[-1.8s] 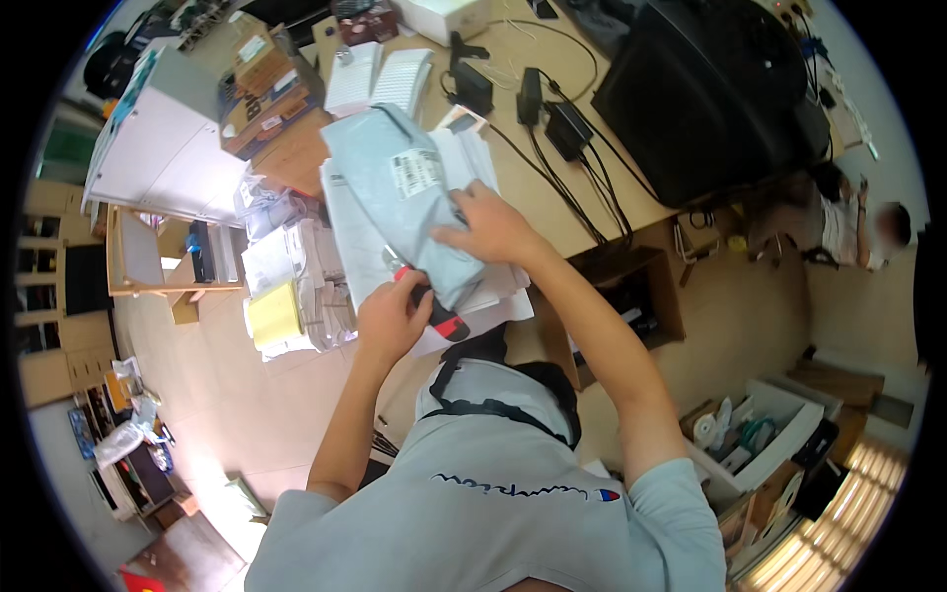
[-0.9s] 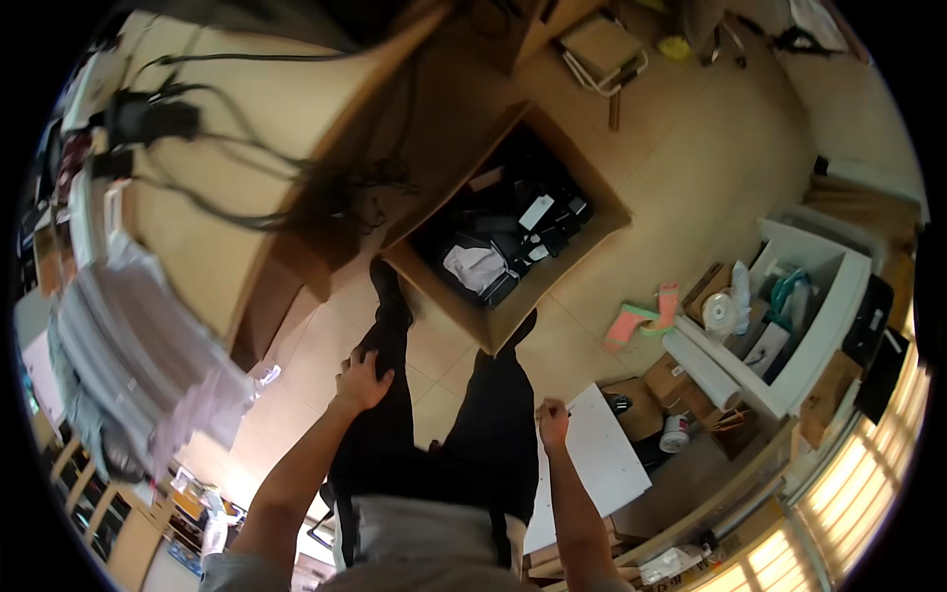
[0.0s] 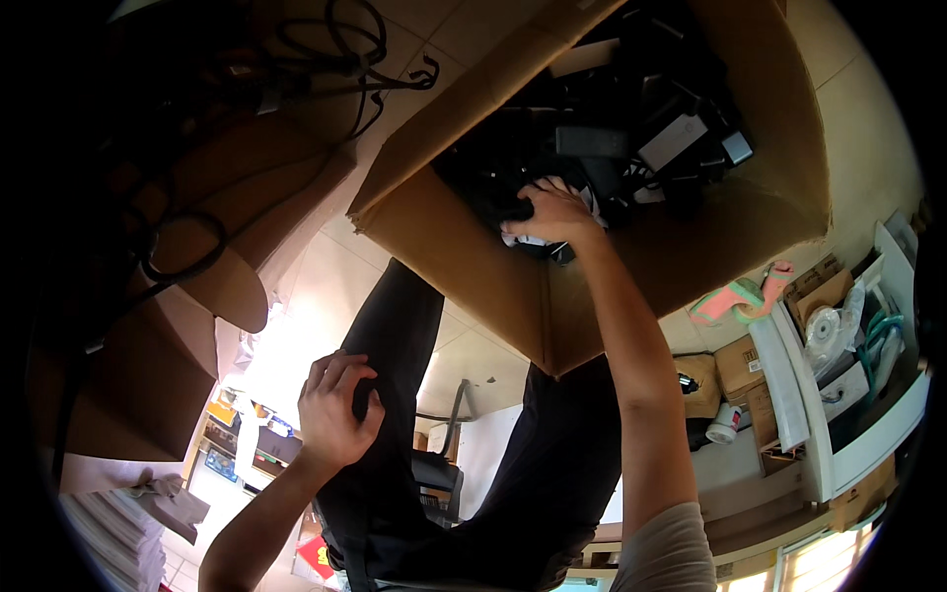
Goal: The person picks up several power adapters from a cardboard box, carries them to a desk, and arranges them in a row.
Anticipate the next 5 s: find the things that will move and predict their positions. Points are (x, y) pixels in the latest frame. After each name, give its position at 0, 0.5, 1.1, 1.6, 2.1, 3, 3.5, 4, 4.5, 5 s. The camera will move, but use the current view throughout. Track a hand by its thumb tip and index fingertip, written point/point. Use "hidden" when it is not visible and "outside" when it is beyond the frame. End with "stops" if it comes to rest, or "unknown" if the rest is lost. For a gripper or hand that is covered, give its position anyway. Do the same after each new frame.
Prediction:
grey power bank with cable: hidden (566, 188) (464, 338) (485, 266) (483, 264) (487, 264) (477, 250) (464, 254) (440, 249) (444, 248)
grey power bank with cable: hidden hidden hidden hidden hidden hidden hidden (479, 175) (458, 158) (451, 160)
grey power bank with cable: (592, 142) (592, 142) (592, 142) (592, 142) (592, 142) (584, 138) (603, 209) (524, 277) (563, 239) (602, 184)
left hand: (368, 396)/(367, 376) (375, 398)/(375, 377) (491, 280)/(500, 290) (484, 195)/(506, 221) (482, 195)/(503, 219) (487, 197)/(505, 212) (475, 177)/(516, 196) (457, 184)/(488, 197) (435, 175)/(464, 191) (439, 178)/(461, 197)
right hand: (514, 239)/(524, 193) (535, 193)/(546, 163) (560, 280)/(561, 253) (566, 240)/(595, 226) (581, 173)/(623, 158) (583, 180)/(614, 151) (593, 195)/(592, 191) (509, 300)/(539, 259) (565, 246)/(548, 250) (622, 232)/(647, 217)

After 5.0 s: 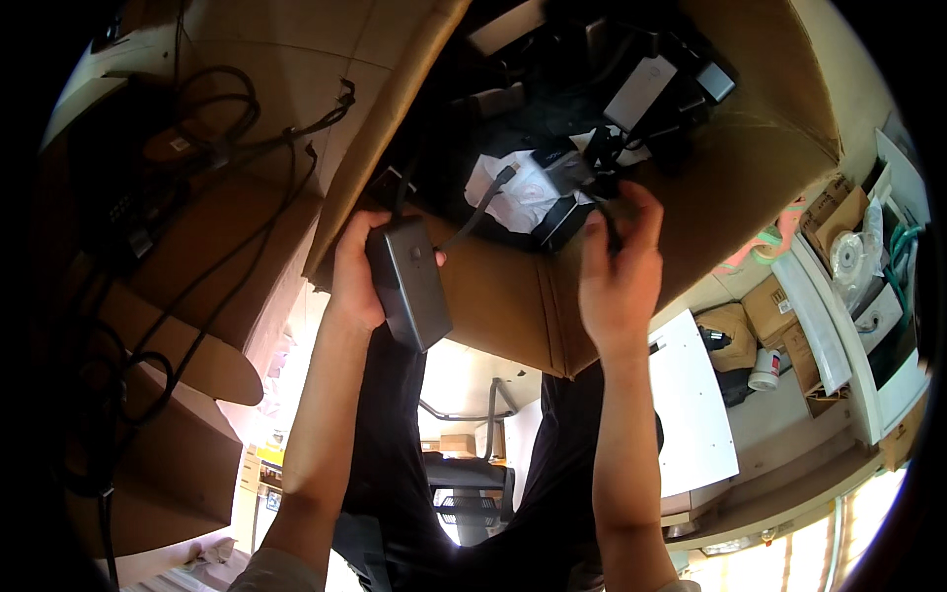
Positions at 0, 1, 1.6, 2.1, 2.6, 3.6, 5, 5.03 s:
grey power bank with cable: (408, 283) (387, 298) (389, 301) (406, 392) (419, 379) (422, 456) hidden hidden
grey power bank with cable: (391, 188) (383, 197) (382, 200) (397, 277) (428, 252) (409, 317) hidden hidden
grey power bank with cable: (564, 167) (555, 141) (555, 141) (555, 141) hidden hidden hidden hidden
bunch of dark power banks: hidden hidden (485, 147) (472, 173) (476, 113) (526, 231) hidden hidden
left hand: (383, 211)/(413, 223) (356, 226)/(390, 232) (358, 229)/(391, 238) (374, 330)/(406, 324) (398, 328)/(420, 321) (398, 405)/(423, 389) unknown
right hand: (596, 219)/(622, 193) (475, 118)/(465, 126) (500, 135)/(473, 171) (459, 193)/(487, 183) (465, 127)/(500, 105) (560, 299)/(572, 266) unknown

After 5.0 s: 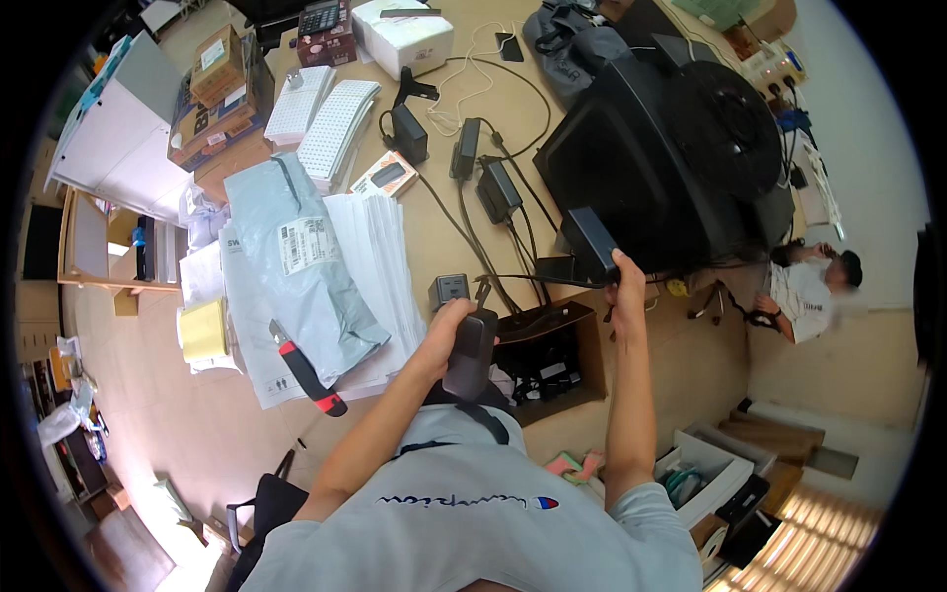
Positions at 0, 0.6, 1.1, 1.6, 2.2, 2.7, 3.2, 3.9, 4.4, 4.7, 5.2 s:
grey power bank with cable: (471, 355) (459, 335) (459, 332) (457, 337) (459, 357) (459, 366) (461, 363) (454, 359) (457, 359) (456, 364) (196, 420)
grey power bank with cable: (450, 290) (452, 278) (452, 269) (451, 274) (454, 289) stops
bunch of dark power banks: (590, 246) (571, 250) (561, 248) (560, 241) (552, 231) (551, 230) (558, 231) (563, 238) stops
grey power bank with cable: (558, 269) (567, 225) (551, 221) (550, 223) (535, 243) (527, 245) (514, 253) (502, 254) (521, 277) stops
stack of white papers: (368, 281) (368, 281) (368, 281) (368, 281) (368, 281) (368, 281) (368, 281) (368, 281) (368, 281) (368, 281) (397, 277)
left hand: (471, 303)/(482, 320) (455, 288)/(467, 301) (453, 284)/(463, 293) (451, 289)/(460, 298) (461, 310)/(467, 319) (466, 320)/(471, 324) (463, 316)/(465, 318) (445, 312)/(433, 309) (445, 316)/(431, 307) (460, 340)/(466, 328) (150, 380)/(173, 380)
right hand: (617, 252)/(611, 264) (589, 249)/(615, 255) (577, 244)/(601, 242) (562, 253)/(598, 212) (538, 242)/(572, 209) (539, 234)/(572, 216) (554, 237)/(580, 216) (511, 267)/(508, 239) (521, 293)/(540, 270) (509, 254)/(509, 236) (422, 279)/(398, 283)

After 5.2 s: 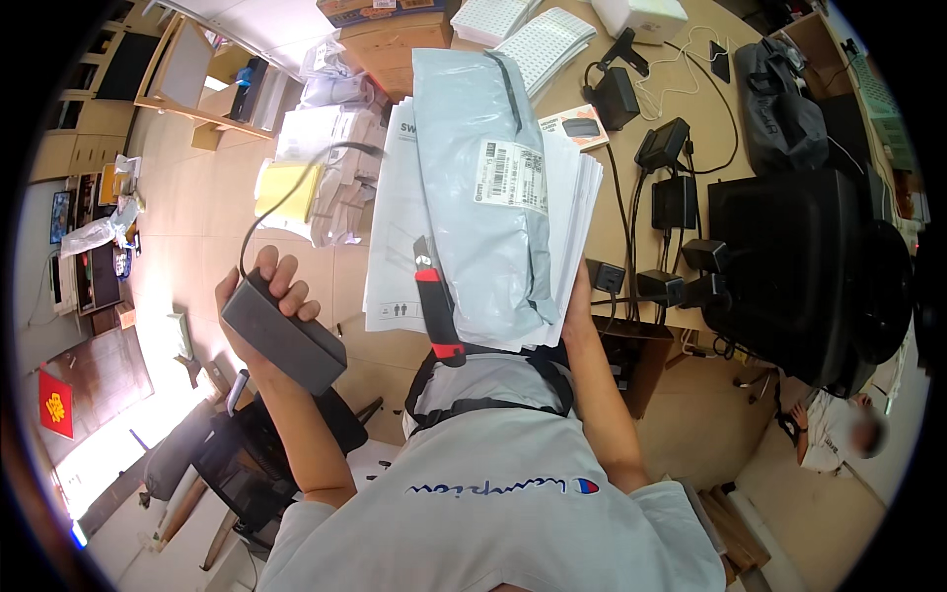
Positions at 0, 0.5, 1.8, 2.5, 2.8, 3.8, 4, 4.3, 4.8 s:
grey power bank with cable: (284, 333) (350, 224) hidden (273, 378) (280, 346) (525, 343) (503, 343) (499, 377) (535, 362)
orange and white product boxes: (574, 129) (574, 129) (574, 129) (574, 130) (595, 117) (510, 420) (544, 394) (561, 378) (600, 380)
stack of white papers: (555, 237) (544, 236) (502, 224) stops
pale blue mailer bag: (485, 192) (480, 188) (434, 164) stops
red and black utility knife: (436, 306) (431, 305) (368, 285) stops
left hand: (232, 266)/(267, 275) (284, 148)/(351, 143) (307, 213)/(324, 218) (220, 357)/(231, 330) (205, 309)/(238, 277) (545, 281)/(552, 290) (522, 290)/(529, 297) (512, 327)/(516, 331) (541, 330)/(538, 320)
right hand: (576, 249)/(545, 239) (556, 248)/(534, 247) (545, 196)/(565, 169) (587, 165)/(598, 120) (600, 148)/(605, 93) (512, 413)/(513, 424) (534, 391)/(552, 405) (545, 386)/(568, 395) (535, 380)/(545, 364)

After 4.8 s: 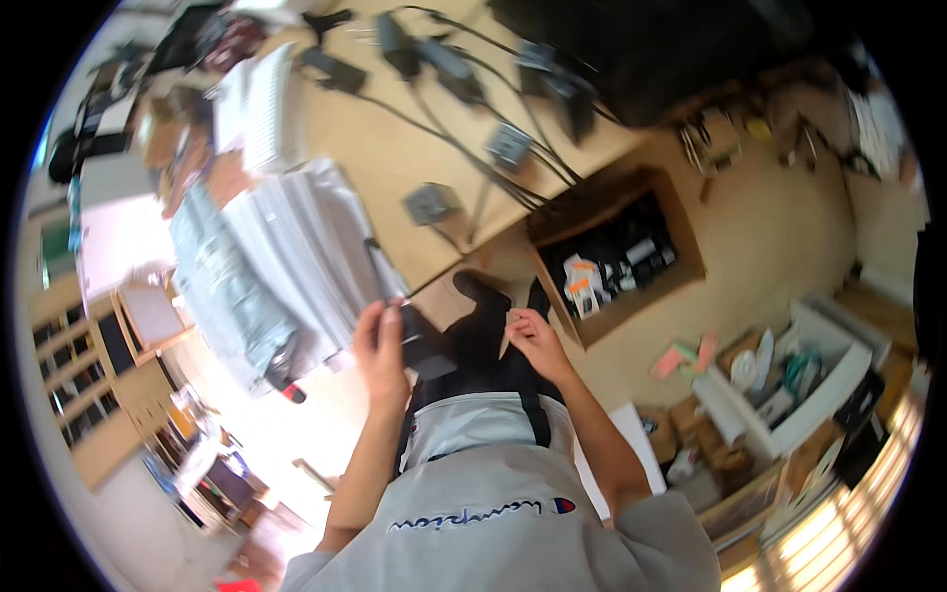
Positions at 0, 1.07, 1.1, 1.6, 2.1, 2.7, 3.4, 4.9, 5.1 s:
grey power bank with cable: (419, 342) (359, 192) (363, 191) (383, 170) (384, 163) (379, 163) (376, 158) (297, 135) (297, 135)
grey power bank with cable: (429, 204) (429, 204) (429, 204) (429, 204) (429, 204) (429, 204) (429, 204) (407, 189) (405, 207)
left hand: (390, 313)/(392, 304) (390, 186)/(396, 207) (390, 184)/(396, 205) (330, 63)/(300, 77) (346, 71)/(303, 64) (342, 77)/(299, 65) (341, 75)/(303, 60) (398, 197)/(393, 183) (381, 201)/(395, 202)
right hand: (509, 336)/(513, 312) (370, 111)/(360, 122) (370, 109)/(360, 119) (369, 99)/(366, 108) (369, 105)/(366, 114) (367, 106)/(366, 113) (360, 99)/(362, 109) (375, 139)/(380, 145) (360, 106)/(358, 122)

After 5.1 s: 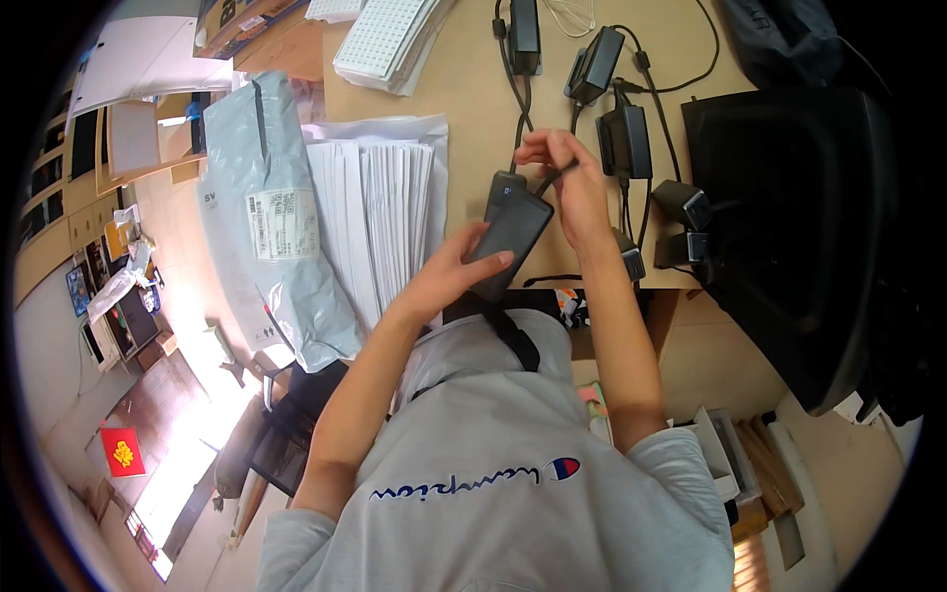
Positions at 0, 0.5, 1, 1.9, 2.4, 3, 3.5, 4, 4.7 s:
grey power bank with cable: (507, 244) (497, 246) (491, 259) (498, 216) (495, 219) (490, 223) (490, 224) (495, 218) (490, 208)
left hand: (504, 250)/(503, 237) (459, 250)/(503, 261) (452, 224)/(520, 250) (489, 222)/(476, 215) (489, 221)/(475, 201) (478, 66)/(525, 33) (481, 86)/(523, 40) (495, 181)/(479, 167) (500, 211)/(491, 198)
right hand: (546, 140)/(524, 141) (504, 231)/(511, 183) (521, 199)/(507, 174) (578, 75)/(558, 75) (518, 92)/(499, 100) (512, 81)/(496, 87) (512, 76)/(496, 87) (514, 164)/(522, 142) (506, 187)/(521, 174)

